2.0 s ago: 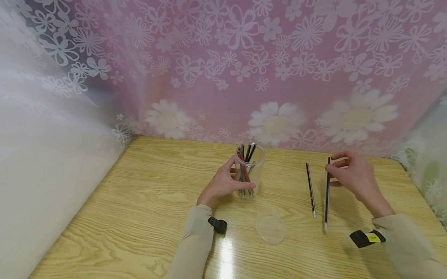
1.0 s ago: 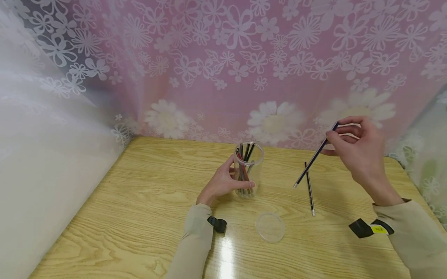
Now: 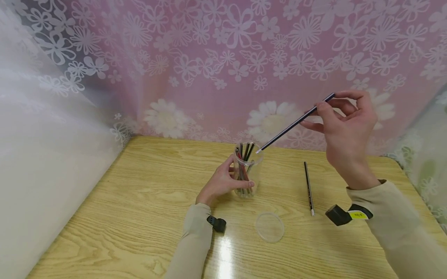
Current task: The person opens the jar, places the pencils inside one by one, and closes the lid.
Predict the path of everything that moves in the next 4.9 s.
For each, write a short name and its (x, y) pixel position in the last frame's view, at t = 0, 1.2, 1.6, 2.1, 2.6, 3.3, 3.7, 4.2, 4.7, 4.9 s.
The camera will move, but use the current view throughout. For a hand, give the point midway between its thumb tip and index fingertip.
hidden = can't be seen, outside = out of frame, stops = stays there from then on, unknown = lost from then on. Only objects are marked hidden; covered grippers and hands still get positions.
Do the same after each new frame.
dark blue pencil: (296, 123) (261, 138) (258, 149) (254, 159) (251, 164) (251, 168) (252, 169) hidden hidden hidden
right hand: (329, 101) (273, 115) (264, 131) (262, 140) (259, 144) (257, 149) (259, 151) (277, 158) (307, 159) (310, 163)

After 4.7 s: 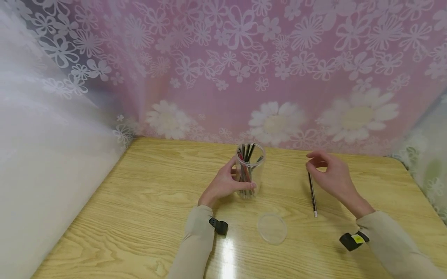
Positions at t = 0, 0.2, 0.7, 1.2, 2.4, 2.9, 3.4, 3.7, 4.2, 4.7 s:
black pencil: (312, 190) (312, 190) (312, 190) (313, 189) (314, 168) (314, 147) (316, 128) (306, 125) (282, 131) (270, 135)
right hand: (310, 160) (313, 164) (312, 168) (311, 167) (325, 140) (334, 125) (350, 108) (342, 103) (308, 107) (286, 109)

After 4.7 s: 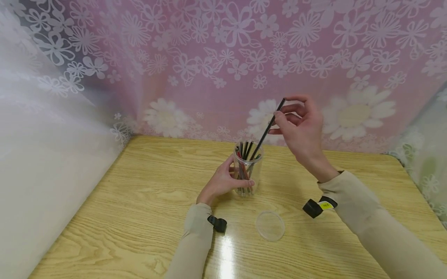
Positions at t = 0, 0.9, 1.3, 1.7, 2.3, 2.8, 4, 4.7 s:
black pencil: (266, 133) (256, 152) (253, 161) (252, 166) (252, 169) hidden hidden hidden
right hand: (283, 107) (260, 136) (260, 142) (257, 147) (256, 152) (263, 164) (278, 217) (273, 230)

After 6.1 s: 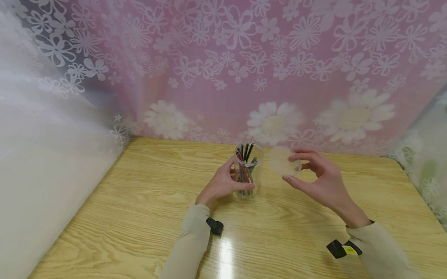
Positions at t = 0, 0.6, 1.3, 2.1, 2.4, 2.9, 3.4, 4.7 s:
clear round plastic lid: (285, 161) (261, 152) (249, 152) stops
right hand: (292, 170) (271, 157) (260, 158) (260, 160) (257, 156) (257, 155) (260, 153) (256, 156)

